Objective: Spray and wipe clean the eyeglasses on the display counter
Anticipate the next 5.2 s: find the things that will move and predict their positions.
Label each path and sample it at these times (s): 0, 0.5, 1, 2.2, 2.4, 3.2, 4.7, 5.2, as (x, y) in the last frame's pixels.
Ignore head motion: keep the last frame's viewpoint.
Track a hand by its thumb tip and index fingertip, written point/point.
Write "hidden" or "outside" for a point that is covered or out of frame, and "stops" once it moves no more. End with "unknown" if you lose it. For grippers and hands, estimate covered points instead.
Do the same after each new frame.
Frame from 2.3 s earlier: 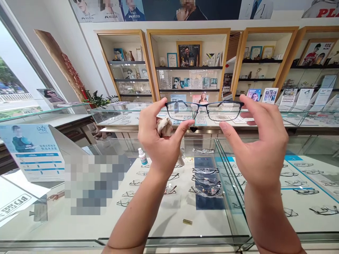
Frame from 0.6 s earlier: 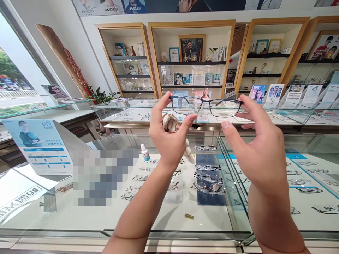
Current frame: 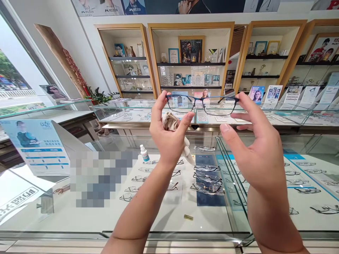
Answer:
dark-framed eyeglasses: (200, 103) (198, 104) (200, 106) (201, 107) (202, 108) (205, 114) (206, 121) (211, 142)
beige cleaning cloth: (171, 123) (171, 123) (172, 127) (173, 124) (176, 123) (176, 120) (193, 143) (206, 138)
left hand: (192, 115)/(167, 91) (192, 114)/(167, 92) (197, 118)/(162, 96) (195, 118)/(169, 94) (196, 117)/(174, 96) (200, 120)/(183, 98) (211, 124)/(207, 129) (206, 142)/(206, 144)
right hand: (224, 127)/(236, 91) (224, 129)/(235, 92) (227, 120)/(231, 94) (242, 107)/(231, 101) (242, 107)/(229, 99) (225, 111)/(220, 109) (208, 125)/(206, 128) (215, 119)/(227, 130)

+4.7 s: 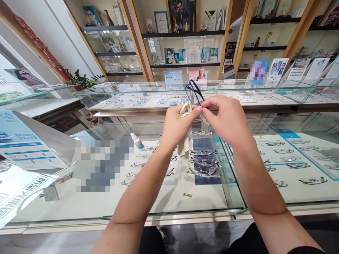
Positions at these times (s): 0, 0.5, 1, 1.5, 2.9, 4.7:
dark-framed eyeglasses: (199, 104) (206, 127) (199, 119) (199, 118) (206, 130) (200, 123)
beige cleaning cloth: (185, 131) (200, 123) (179, 139) (174, 136) (198, 127) (195, 118)
left hand: (205, 107)/(200, 113) (201, 127)/(200, 130) (197, 118)/(195, 122) (198, 118)/(193, 121) (199, 128)/(199, 131) (201, 123)/(199, 123)
right hand: (201, 108)/(199, 112) (210, 101)/(224, 113) (209, 117)/(215, 124) (207, 101)/(203, 90) (229, 90)/(275, 110) (258, 71)/(277, 115)

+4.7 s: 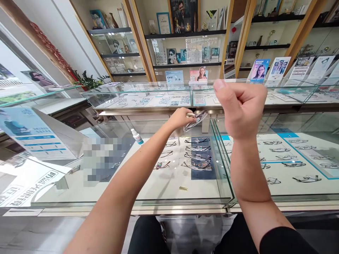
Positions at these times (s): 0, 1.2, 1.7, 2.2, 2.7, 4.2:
dark-framed eyeglasses: (195, 121) (187, 133) (186, 132) (185, 130) (188, 132) (188, 130)
beige cleaning cloth: (190, 116) (173, 140) (174, 140) (173, 142) (175, 146) (175, 151)
left hand: (195, 120)/(194, 120) (187, 132)/(185, 135) (187, 132)/(185, 134) (184, 130)/(183, 132) (188, 132)/(187, 135) (188, 133)/(186, 136)
right hand: (215, 75)/(243, 110) (192, 135)/(202, 134) (189, 136)/(190, 137) (201, 126)/(203, 123) (193, 132)/(196, 127) (185, 140)/(184, 134)

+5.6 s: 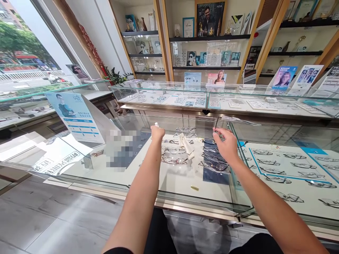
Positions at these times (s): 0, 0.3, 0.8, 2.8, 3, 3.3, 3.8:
beige cleaning cloth: (185, 144) (185, 144) (185, 144) (185, 144) (185, 144) (185, 144) (190, 153)
small white spray bottle: (156, 124) (158, 119) (191, 130) hidden hidden (161, 128) (161, 128)

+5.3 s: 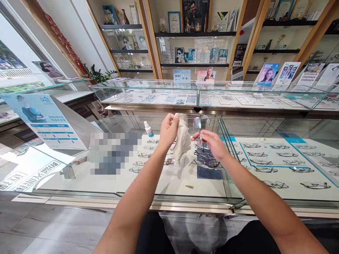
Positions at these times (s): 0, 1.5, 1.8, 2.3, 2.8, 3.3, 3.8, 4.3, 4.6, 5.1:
dark-framed eyeglasses: (200, 131) (198, 139) (198, 139) (199, 139) (199, 136) (200, 132) (202, 138) stops
beige cleaning cloth: (182, 140) (196, 126) (198, 127) (197, 127) (197, 126) (198, 126) (199, 127) stops
left hand: (180, 114)/(175, 124) (194, 125)/(188, 124) (200, 126)/(189, 125) (205, 128)/(198, 129) (200, 126)/(194, 130) (199, 128)/(195, 126) (201, 127)/(195, 126) (202, 126)/(197, 127) (204, 127)/(200, 130) (203, 129)/(198, 132)
right hand: (198, 134)/(195, 139) (196, 135)/(193, 140) (197, 135)/(193, 141) (197, 136)/(193, 141) (196, 137)/(192, 145) (200, 136)/(197, 145) (201, 134)/(198, 143) (200, 135)/(197, 143) (200, 136)/(197, 143) (199, 137)/(196, 146)

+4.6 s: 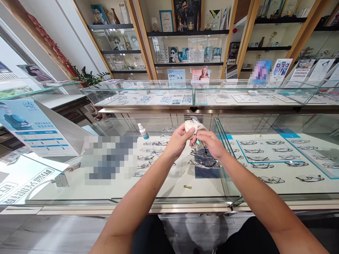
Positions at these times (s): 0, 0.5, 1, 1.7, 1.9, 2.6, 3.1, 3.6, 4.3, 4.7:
dark-framed eyeglasses: (197, 139) (197, 140) (196, 133) (196, 135) (197, 133) (204, 129) (203, 126) (202, 121) stops
beige cleaning cloth: (192, 127) (192, 128) (191, 128) (191, 131) (190, 129) (192, 127) (199, 142) (198, 139) stops
left hand: (198, 128)/(195, 130) (197, 129)/(193, 132) (191, 129)/(190, 132) (190, 126)/(189, 135) (194, 133)/(192, 132) (185, 121)/(190, 126) (200, 131)/(202, 136) (204, 137)/(203, 135) (205, 138)/(204, 133) (200, 131)/(200, 132)
right hand: (195, 136)/(193, 144) (194, 138)/(192, 147) (196, 138)/(194, 146) (195, 139)/(194, 147) (198, 137)/(196, 145) (203, 127)/(199, 133) (202, 126)/(196, 130) (200, 127)/(193, 130) (201, 126)/(195, 129) (198, 129)/(189, 130)

